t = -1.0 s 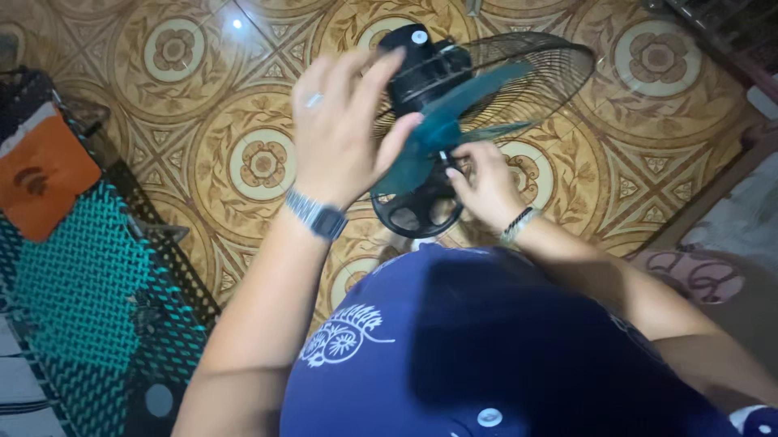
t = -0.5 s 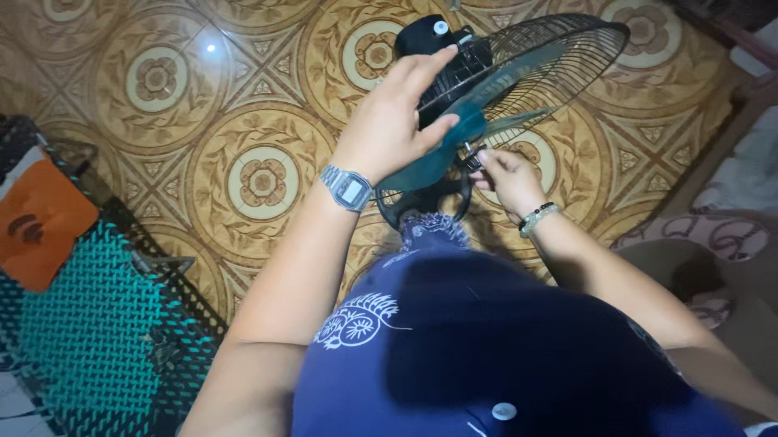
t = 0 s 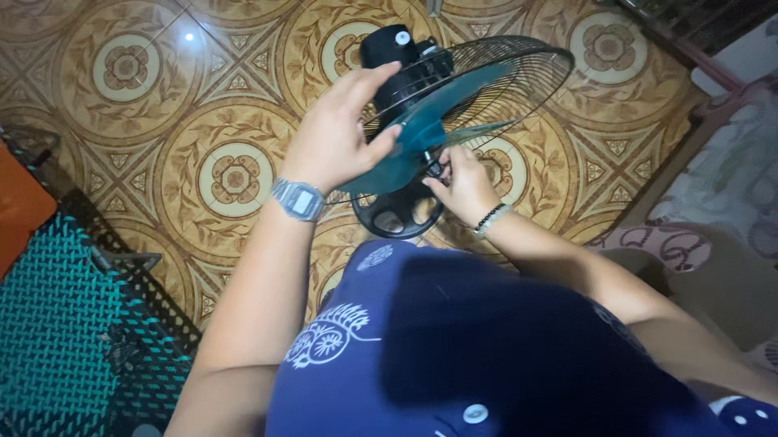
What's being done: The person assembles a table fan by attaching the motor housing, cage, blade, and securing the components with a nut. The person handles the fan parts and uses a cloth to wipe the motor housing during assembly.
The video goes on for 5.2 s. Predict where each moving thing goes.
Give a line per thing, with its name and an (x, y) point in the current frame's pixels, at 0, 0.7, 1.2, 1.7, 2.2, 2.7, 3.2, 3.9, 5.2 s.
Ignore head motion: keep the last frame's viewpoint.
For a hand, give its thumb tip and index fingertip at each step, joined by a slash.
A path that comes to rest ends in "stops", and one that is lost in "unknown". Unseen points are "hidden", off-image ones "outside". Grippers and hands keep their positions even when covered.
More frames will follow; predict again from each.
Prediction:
black table fan with teal blade: (423, 107) (433, 101) (440, 99) (444, 99) (447, 100) (448, 103) (441, 106) (444, 109) (448, 87)
black blade nut: (435, 169) (434, 166) (443, 170) (452, 173) (454, 173) (451, 177) (448, 174) (452, 171) (456, 167)
left hand: (397, 131)/(394, 64) (395, 131)/(396, 62) (403, 130)/(399, 84) (397, 138)/(415, 91) (396, 139)/(414, 93) (399, 136)/(411, 92) (397, 136)/(409, 92) (396, 136)/(408, 94) (399, 129)/(415, 84)
right hand: (426, 182)/(443, 163) (447, 164)/(435, 168) (447, 179)/(454, 167) (458, 174)/(455, 177) (453, 186)/(472, 165) (466, 168)/(461, 173) (458, 173)/(449, 181) (451, 177)/(458, 171) (449, 171)/(464, 167)

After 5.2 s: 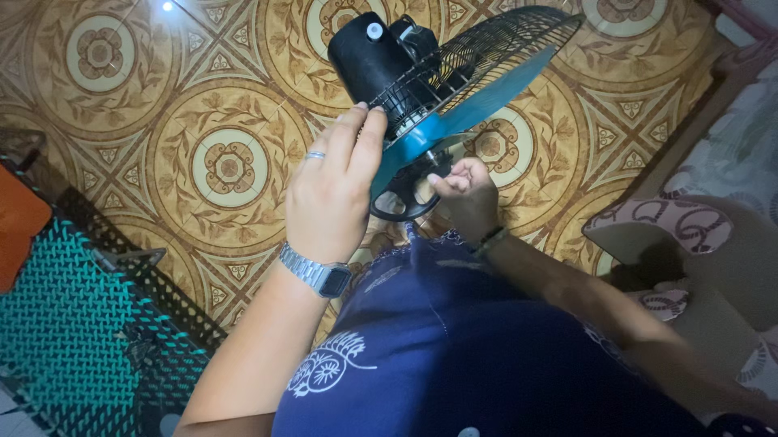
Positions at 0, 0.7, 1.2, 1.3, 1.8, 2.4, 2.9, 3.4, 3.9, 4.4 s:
black table fan with teal blade: (416, 109) (419, 113) (432, 124) (432, 127) (436, 136) stops
left hand: (365, 158)/(377, 109) (363, 162)/(376, 113) (360, 158)/(376, 122) (360, 160)/(375, 125) (373, 160)/(387, 125) stops
right hand: (432, 174)/(449, 168) (457, 165)/(446, 168) (449, 170)/(432, 190) (449, 168)/(440, 181) (452, 167)/(439, 187) (442, 170)/(449, 171) (455, 159)/(449, 167) (456, 166)/(443, 176) (448, 174)/(448, 172) (461, 163)/(448, 179)

